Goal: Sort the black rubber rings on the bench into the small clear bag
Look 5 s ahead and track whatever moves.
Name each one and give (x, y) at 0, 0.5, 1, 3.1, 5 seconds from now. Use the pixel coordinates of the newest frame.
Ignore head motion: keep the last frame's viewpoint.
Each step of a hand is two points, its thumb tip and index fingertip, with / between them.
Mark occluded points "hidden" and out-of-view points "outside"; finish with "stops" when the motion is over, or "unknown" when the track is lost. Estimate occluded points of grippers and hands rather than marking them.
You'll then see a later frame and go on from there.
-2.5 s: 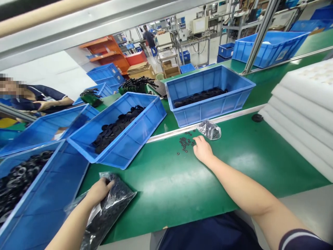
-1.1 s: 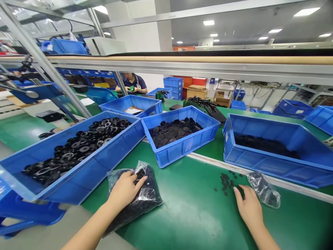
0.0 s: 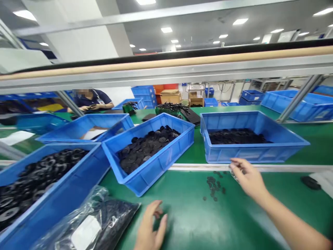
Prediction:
left hand: (163, 214)/(161, 200) (177, 180)/(176, 176) (178, 182)/(179, 180) (179, 182)/(181, 186) unknown
right hand: (229, 163)/(229, 159) (220, 136)/(222, 133) (217, 145)/(215, 136) (218, 150)/(216, 149) (208, 147)/(205, 141)

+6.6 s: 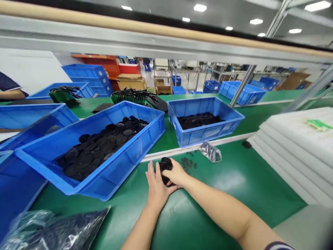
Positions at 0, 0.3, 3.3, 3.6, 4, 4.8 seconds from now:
pile of black plastic discs: (166, 170) (161, 169) (159, 174) stops
left hand: (176, 184)/(157, 165) (167, 178)/(156, 164) unknown
right hand: (162, 172)/(162, 161) (160, 173)/(161, 163) (193, 172)/(193, 169) (193, 172)/(193, 170) (195, 170)/(193, 170) (189, 175)/(187, 174)

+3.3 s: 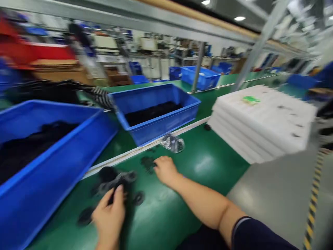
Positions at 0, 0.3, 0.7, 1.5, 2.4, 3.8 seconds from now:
small stack of black plastic discs: hidden (119, 191) (126, 190) (129, 190) (125, 199) (129, 198)
right hand: (153, 169)/(153, 166) (153, 169)/(153, 167) (155, 167)/(153, 167) (144, 175)/(143, 175) (149, 175)/(149, 174) (134, 191)/(132, 192)

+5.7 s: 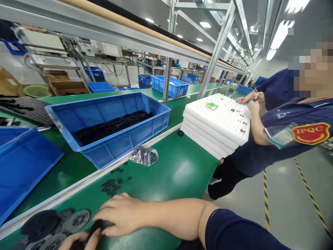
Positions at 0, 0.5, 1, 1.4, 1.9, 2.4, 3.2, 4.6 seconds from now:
small stack of black plastic discs: (95, 230) (90, 237) (83, 246) (80, 249) outside (67, 249) (83, 243) hidden
right hand: (100, 231)/(94, 220) (112, 205)/(117, 199) (93, 235)/(95, 230) (92, 237)/(85, 244) (114, 196)/(112, 188) (105, 226)/(97, 218) (113, 204)/(112, 204) (120, 191)/(116, 191)

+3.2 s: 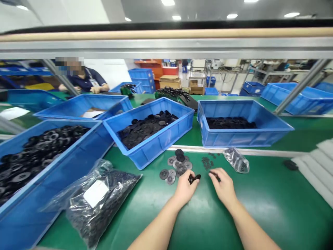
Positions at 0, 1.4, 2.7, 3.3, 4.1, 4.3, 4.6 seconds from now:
small stack of black plastic discs: (194, 178) (142, 131) hidden hidden hidden hidden hidden
small stack of black plastic discs: hidden hidden (201, 177) (195, 171) (180, 165) (198, 173) (199, 175)
left hand: (199, 181)/(197, 179) (150, 131)/(141, 129) (204, 174)/(204, 175) (200, 169)/(197, 168) (186, 165)/(183, 164) (199, 169)/(193, 171) (204, 172)/(201, 172)
right hand: (210, 173)/(209, 172) (211, 168)/(208, 166) (201, 177)/(199, 178) (205, 174)/(203, 171) (204, 173)/(202, 173) (204, 174)/(202, 172) (201, 174)/(197, 174)

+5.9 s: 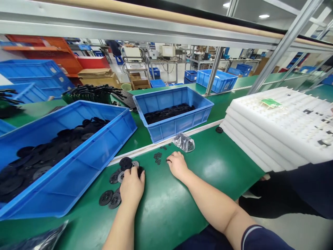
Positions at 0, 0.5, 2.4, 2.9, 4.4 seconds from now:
small stack of black plastic discs: (140, 172) (146, 178) hidden (144, 180) (140, 183)
left hand: (142, 170)/(138, 168) (149, 172)/(150, 167) unknown
right hand: (167, 161)/(165, 161) (155, 173)/(153, 172) (156, 175)/(157, 174) (152, 175)/(150, 174) (147, 189)/(142, 188)

